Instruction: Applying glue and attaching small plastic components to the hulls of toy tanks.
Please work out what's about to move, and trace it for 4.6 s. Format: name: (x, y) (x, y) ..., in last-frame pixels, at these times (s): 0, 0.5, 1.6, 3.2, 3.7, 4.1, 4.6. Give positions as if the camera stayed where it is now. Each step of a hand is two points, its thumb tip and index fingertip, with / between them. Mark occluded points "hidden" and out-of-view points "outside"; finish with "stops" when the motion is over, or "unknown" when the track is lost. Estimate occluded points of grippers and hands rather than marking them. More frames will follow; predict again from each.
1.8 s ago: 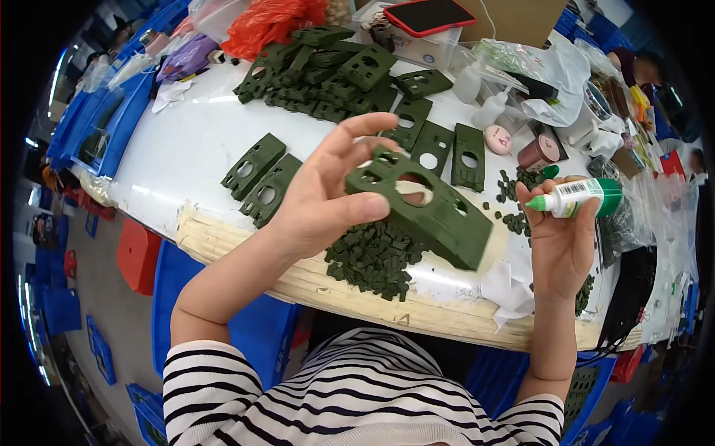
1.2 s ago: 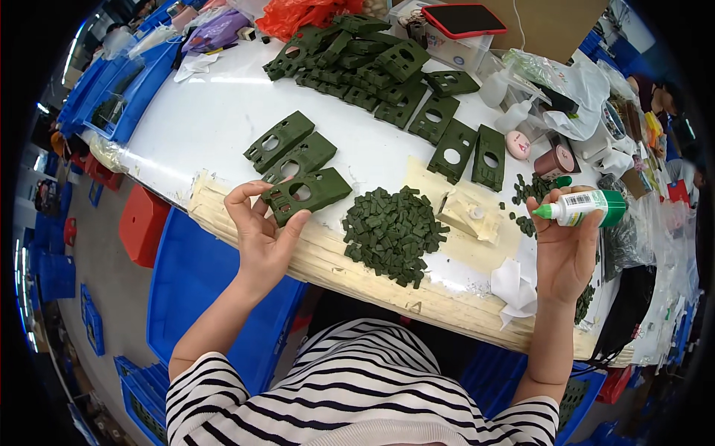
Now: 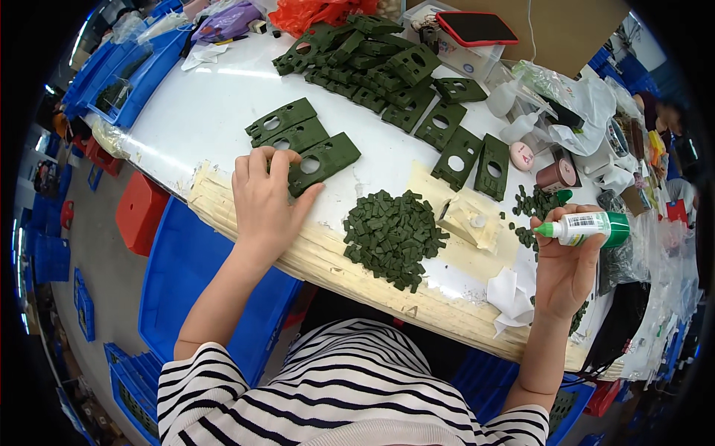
white and green glue bottle: (584, 230) (587, 226) (577, 220) stops
green toy tank hull: (412, 64) (422, 63) (507, 214) hidden (505, 213) (505, 212) hidden
left hand: (313, 185)/(294, 162) (422, 85)/(415, 51) (476, 238)/(480, 210) unknown
right hand: (602, 240)/(583, 205) (599, 238)/(585, 203) (570, 227)/(573, 201) stops

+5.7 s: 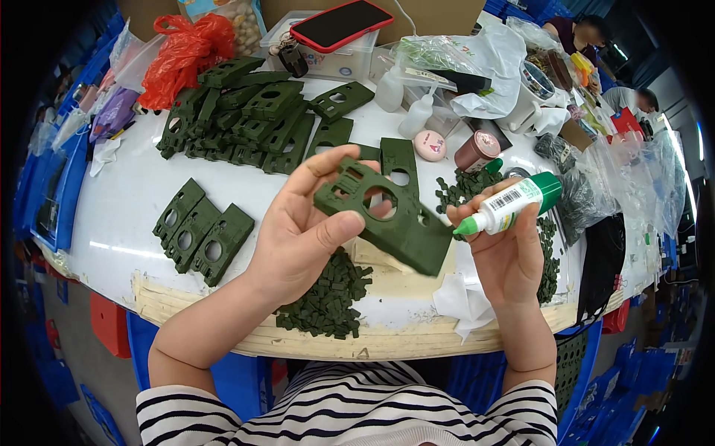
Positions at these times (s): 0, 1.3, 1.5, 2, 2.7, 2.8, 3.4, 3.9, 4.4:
white and green glue bottle: (511, 205) (479, 242) (479, 242) (480, 241) (478, 245) (478, 246) (482, 241) (500, 225) (500, 228)
green toy tank hull: (388, 215) (404, 293) (403, 292) (403, 293) (402, 293) (402, 293) (402, 293) (398, 288) (398, 288)
left hand: (362, 218)/(359, 152) (397, 263)/(421, 230) (397, 262)/(421, 231) (396, 261)/(423, 229) (396, 261)/(425, 231) (396, 261)/(425, 231) (396, 258)/(426, 230) (389, 249)/(422, 221) (389, 250)/(423, 223)
right hand: (536, 209)/(499, 185) (470, 268)/(467, 214) (472, 267)/(468, 215) (474, 264)/(469, 214) (474, 269)/(464, 217) (473, 269)/(463, 217) (484, 261)/(468, 215) (510, 240)/(486, 207) (508, 240)/(487, 210)

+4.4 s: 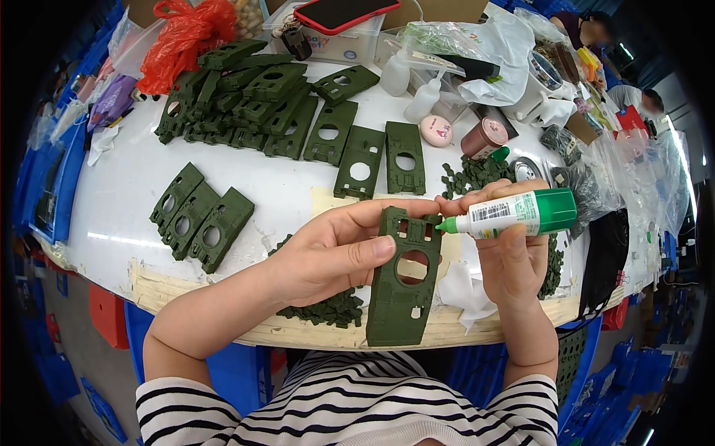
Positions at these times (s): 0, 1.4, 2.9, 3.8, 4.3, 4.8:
white and green glue bottle: (511, 215) (510, 219) (559, 210) (567, 303) (566, 297) (559, 298)
green toy tank hull: (404, 275) (404, 276) (377, 255) (222, 275) (234, 264) (239, 230)
left hand: (396, 235)/(431, 208) (397, 232)/(431, 206) (361, 222)/(395, 171) (223, 293)/(164, 257) (240, 285)/(189, 264) (243, 249)/(207, 226)
right hand: (519, 228)/(497, 197) (512, 235)/(495, 195) (541, 229)/(557, 186) (557, 320)/(575, 280) (558, 313)/(575, 271) (547, 312)/(567, 276)

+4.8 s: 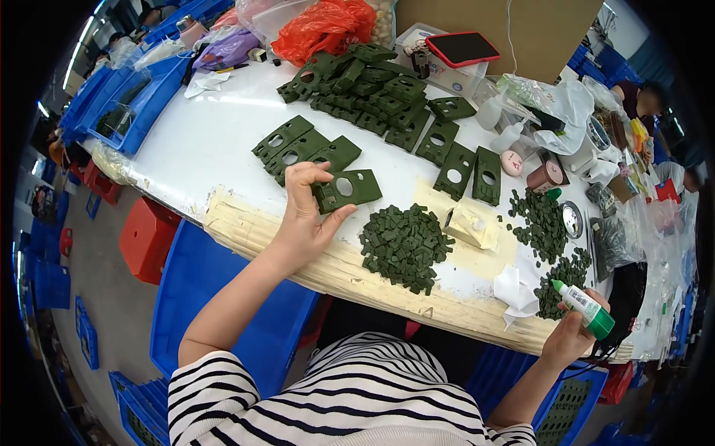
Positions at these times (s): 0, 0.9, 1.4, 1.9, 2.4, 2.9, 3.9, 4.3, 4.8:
white and green glue bottle: (584, 308) (573, 307) (580, 298) (582, 291) (583, 303) (598, 276) (568, 204) stops
green toy tank hull: (372, 52) (372, 52) (372, 52) (372, 52) (380, 50) (446, 68) (494, 215) stops
left hand: (345, 207)/(328, 174) (353, 200)/(339, 164) unknown
right hand: (575, 315)/(591, 293) (563, 312)/(578, 292) (565, 298)/(585, 281) (571, 292)/(585, 277) (576, 301)/(588, 289) (591, 281)/(605, 260) (566, 212)/(562, 189) stops

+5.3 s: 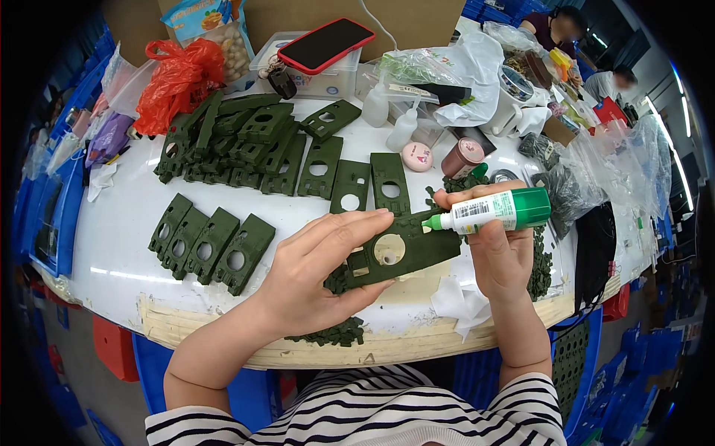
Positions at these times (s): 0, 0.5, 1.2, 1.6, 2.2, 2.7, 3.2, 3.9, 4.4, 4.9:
white and green glue bottle: (490, 212) (490, 210) (491, 213) (492, 214) (502, 207) (509, 212) (467, 242) stops
green toy tank hull: (402, 246) (402, 247) (402, 246) (402, 246) (403, 244) (386, 258) (401, 302) stops
left hand: (377, 278)/(388, 216) (378, 278)/(389, 216) (376, 278)/(388, 211) (377, 280)/(389, 212) (378, 280)/(386, 215) (360, 240)/(372, 180) (389, 280)/(411, 231) stops
right hand: (488, 225)/(479, 192) (493, 222)/(477, 190) (495, 226)/(477, 191) (491, 228)/(480, 191) (517, 218)/(485, 188) (533, 225)/(493, 195) (467, 266)/(453, 218) (456, 266)/(451, 219) (461, 265)/(451, 218) (467, 273)/(448, 220)

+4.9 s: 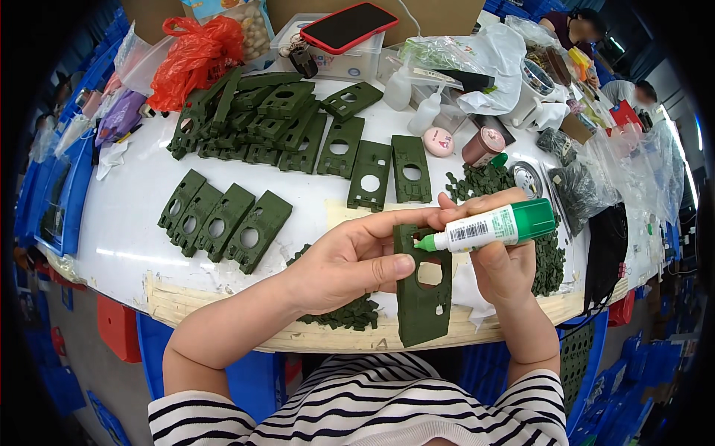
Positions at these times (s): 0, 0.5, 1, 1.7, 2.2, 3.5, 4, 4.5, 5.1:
white and green glue bottle: (489, 227) (498, 220) (507, 213) (512, 211) (511, 211) (512, 213) (510, 213) (519, 205) (512, 213)

